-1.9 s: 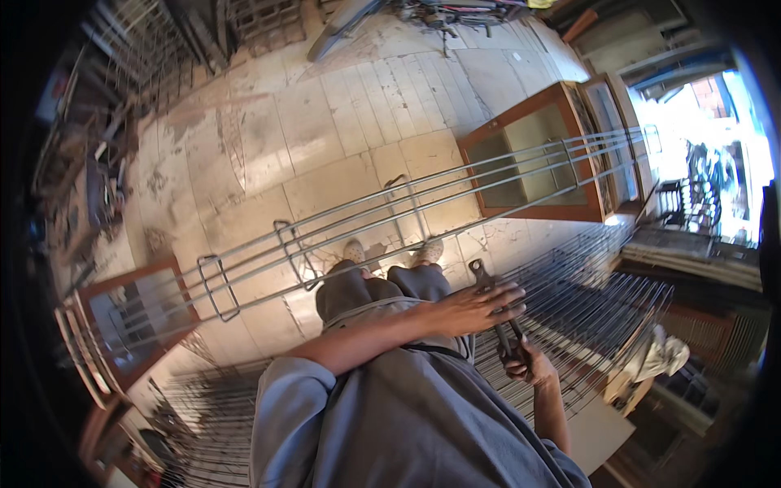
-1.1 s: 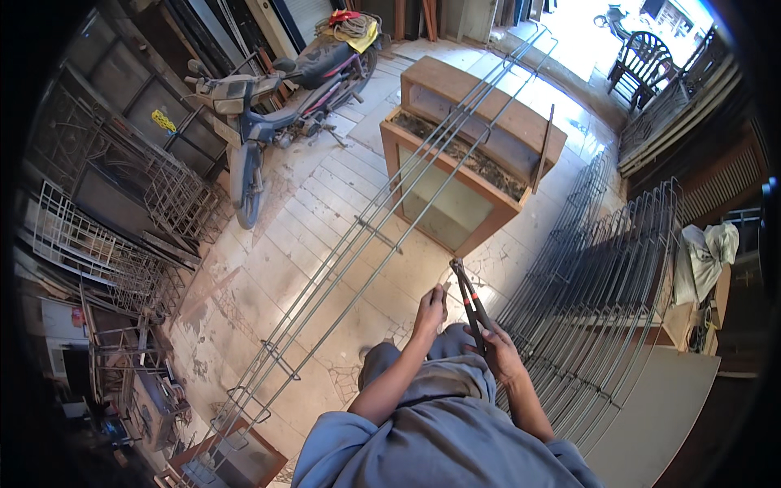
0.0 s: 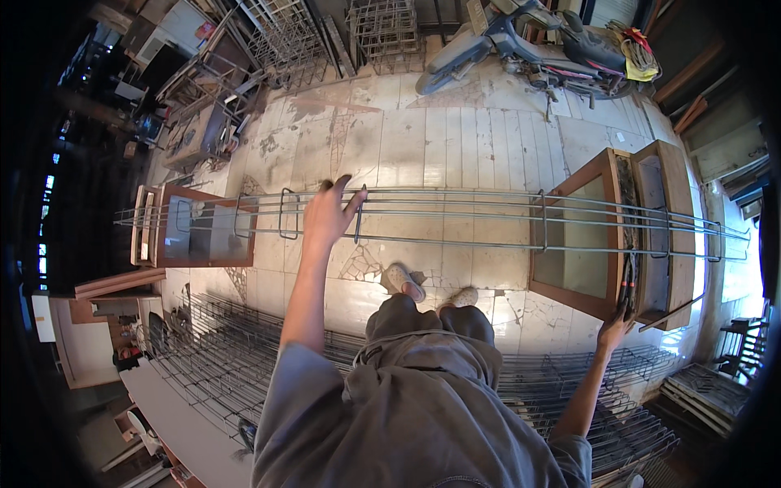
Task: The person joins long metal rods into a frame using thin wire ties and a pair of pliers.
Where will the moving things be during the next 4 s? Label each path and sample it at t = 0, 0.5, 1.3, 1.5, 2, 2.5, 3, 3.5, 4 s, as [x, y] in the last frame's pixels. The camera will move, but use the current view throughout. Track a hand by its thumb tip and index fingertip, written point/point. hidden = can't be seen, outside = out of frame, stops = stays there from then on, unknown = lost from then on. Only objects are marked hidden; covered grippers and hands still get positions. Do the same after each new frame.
thin wooden stick: [671, 312] [671, 312] [671, 312] [669, 312] [665, 313] [557, 252] [447, 247] stops
left hand: [362, 193]/[348, 177] [371, 183]/[360, 184] [362, 188]/[360, 191] [361, 185]/[364, 184] [346, 190]/[341, 181] [320, 257]/[315, 247] [356, 249]/[355, 236] [358, 243]/[358, 235] [354, 249]/[348, 218]
right hand: [617, 312]/[628, 300] [368, 227]/[342, 239] [369, 218]/[357, 232] [386, 256]/[385, 260] [671, 299]/[682, 312] [572, 284]/[564, 261] [473, 266]/[463, 245] [474, 263]/[464, 245] [478, 259]/[464, 240]

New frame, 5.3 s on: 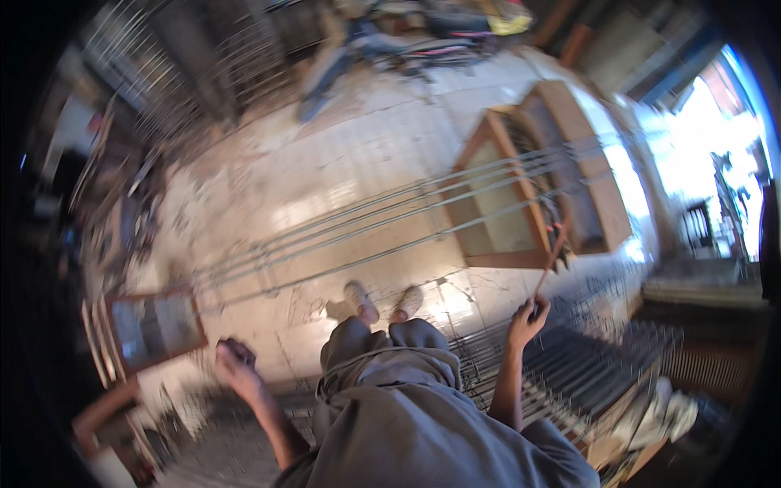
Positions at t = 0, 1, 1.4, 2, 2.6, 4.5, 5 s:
thin wooden stick: [548, 271] [312, 322] [218, 293] [173, 299] [209, 311] [218, 306] [226, 302]
rectangular metal stirrup: hidden [207, 288] [174, 297] stops
rectangular metal stirrup: [176, 298] [176, 298] [181, 298] [151, 307] [144, 307] stops
left hand: [215, 344]/[237, 357] [219, 303]/[201, 265] [187, 308]/[180, 281] [151, 330]/[141, 307] [171, 319]/[168, 306] [184, 320]/[182, 308] [186, 321]/[182, 310]
right hand: [535, 301]/[536, 297] [329, 358]/[332, 357] [238, 325]/[246, 319] [191, 311]/[192, 300] [225, 314]/[220, 307] [240, 307]/[236, 301] [247, 305]/[238, 298]

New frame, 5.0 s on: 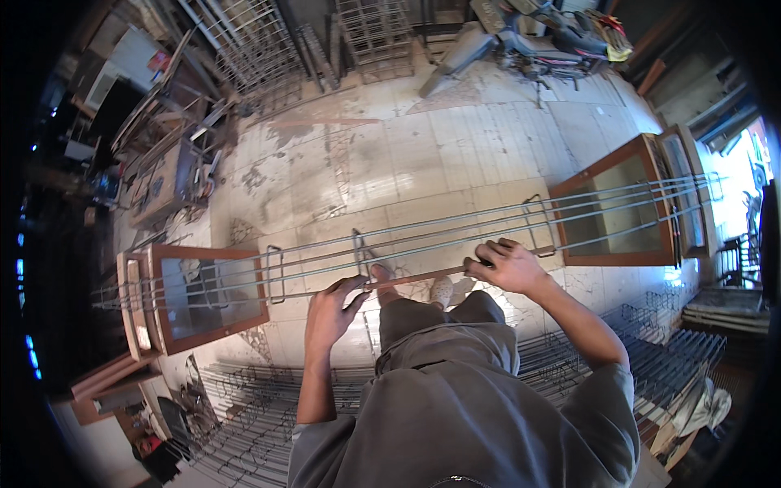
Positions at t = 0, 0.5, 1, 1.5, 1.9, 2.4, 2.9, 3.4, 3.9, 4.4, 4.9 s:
thin wooden stick: [454, 270] [454, 271] [450, 272] [472, 258] [513, 252] stops
thin wire tie: hidden hidden hidden hidden hidden [411, 337] [362, 359] [275, 338] [282, 321] [285, 292] [334, 318]
left hand: [365, 296]/[361, 280] [366, 297]/[362, 280] [369, 295]/[366, 278] [333, 302]/[302, 274] [309, 319]/[342, 335] [410, 343]/[415, 347] [339, 396]/[355, 370] [250, 351]/[259, 332] [276, 315]/[281, 300] [277, 287]/[275, 283] [328, 314]/[335, 303]
right hand: [483, 273]/[471, 265] [482, 275]/[470, 267] [474, 277]/[473, 264] [480, 265]/[484, 255] [511, 256]/[519, 243] [408, 334]/[399, 320] [349, 377]/[348, 365] [282, 358]/[279, 347] [281, 338]/[284, 330] [288, 311]/[292, 313] [328, 327]/[330, 330]

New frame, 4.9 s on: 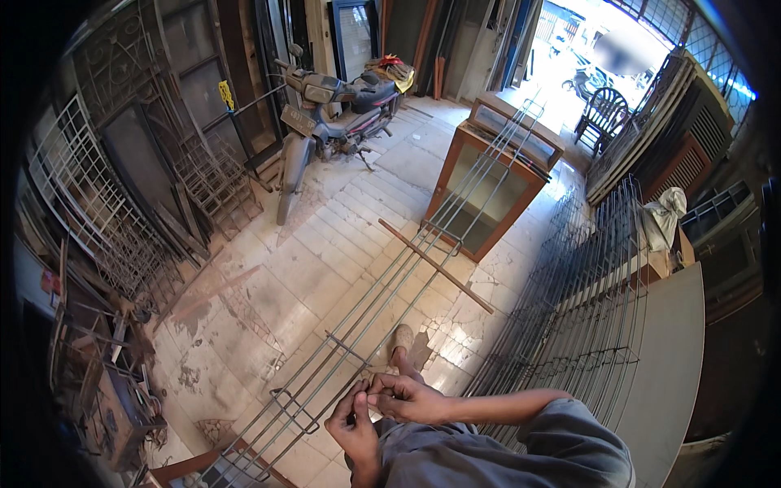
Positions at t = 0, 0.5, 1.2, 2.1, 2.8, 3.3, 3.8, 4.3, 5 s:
thin wire tie: [367, 392] [373, 411] [373, 411] [369, 415] [373, 376] [375, 370] stops
left hand: [361, 393]/[358, 383] [369, 409]/[365, 402] [364, 412]/[359, 409] [359, 414]/[355, 412] [361, 383]/[350, 372] [364, 370]/[360, 363] [371, 370]/[364, 364] [370, 368]/[365, 355] [379, 363]/[366, 357]
right hand: [370, 399]/[372, 403] [379, 414]/[378, 415] [383, 420]/[384, 419] [386, 422]/[383, 418] [390, 381]/[390, 383] [388, 377]/[388, 378] stops

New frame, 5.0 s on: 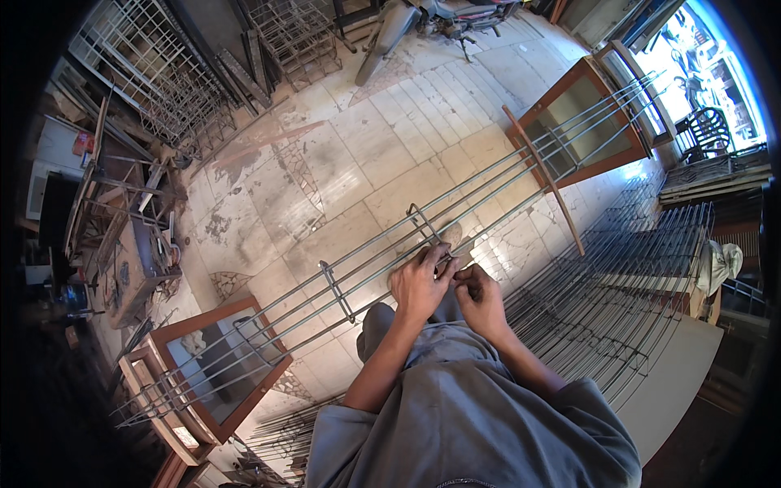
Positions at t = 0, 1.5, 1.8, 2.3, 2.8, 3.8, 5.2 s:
thin wire tie: [451, 270] [444, 244] [443, 237] [444, 250] [450, 268] [451, 265] [452, 259]
right hand: [459, 287]/[459, 279] [456, 239]/[442, 215] [448, 225]/[435, 205] [451, 249]/[445, 228] [463, 296]/[462, 284] [459, 295]/[459, 274] [475, 278]/[461, 261]

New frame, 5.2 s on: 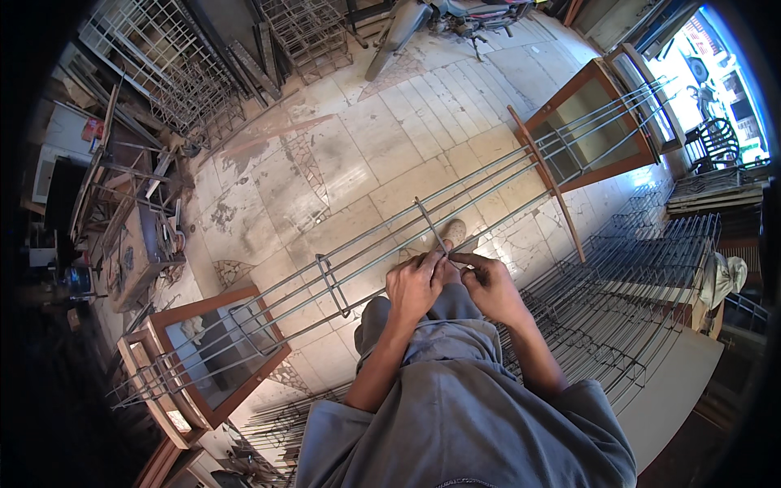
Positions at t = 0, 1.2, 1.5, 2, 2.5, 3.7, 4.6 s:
thin wire tie: [447, 255] [445, 246] [448, 238] [447, 231] [450, 255] stops
right hand: [469, 276]/[455, 258] [458, 254]/[448, 227] [459, 231]/[447, 207] [456, 212]/[449, 184] [461, 264]/[463, 254] [447, 268]/[448, 255] [461, 270]/[458, 255]

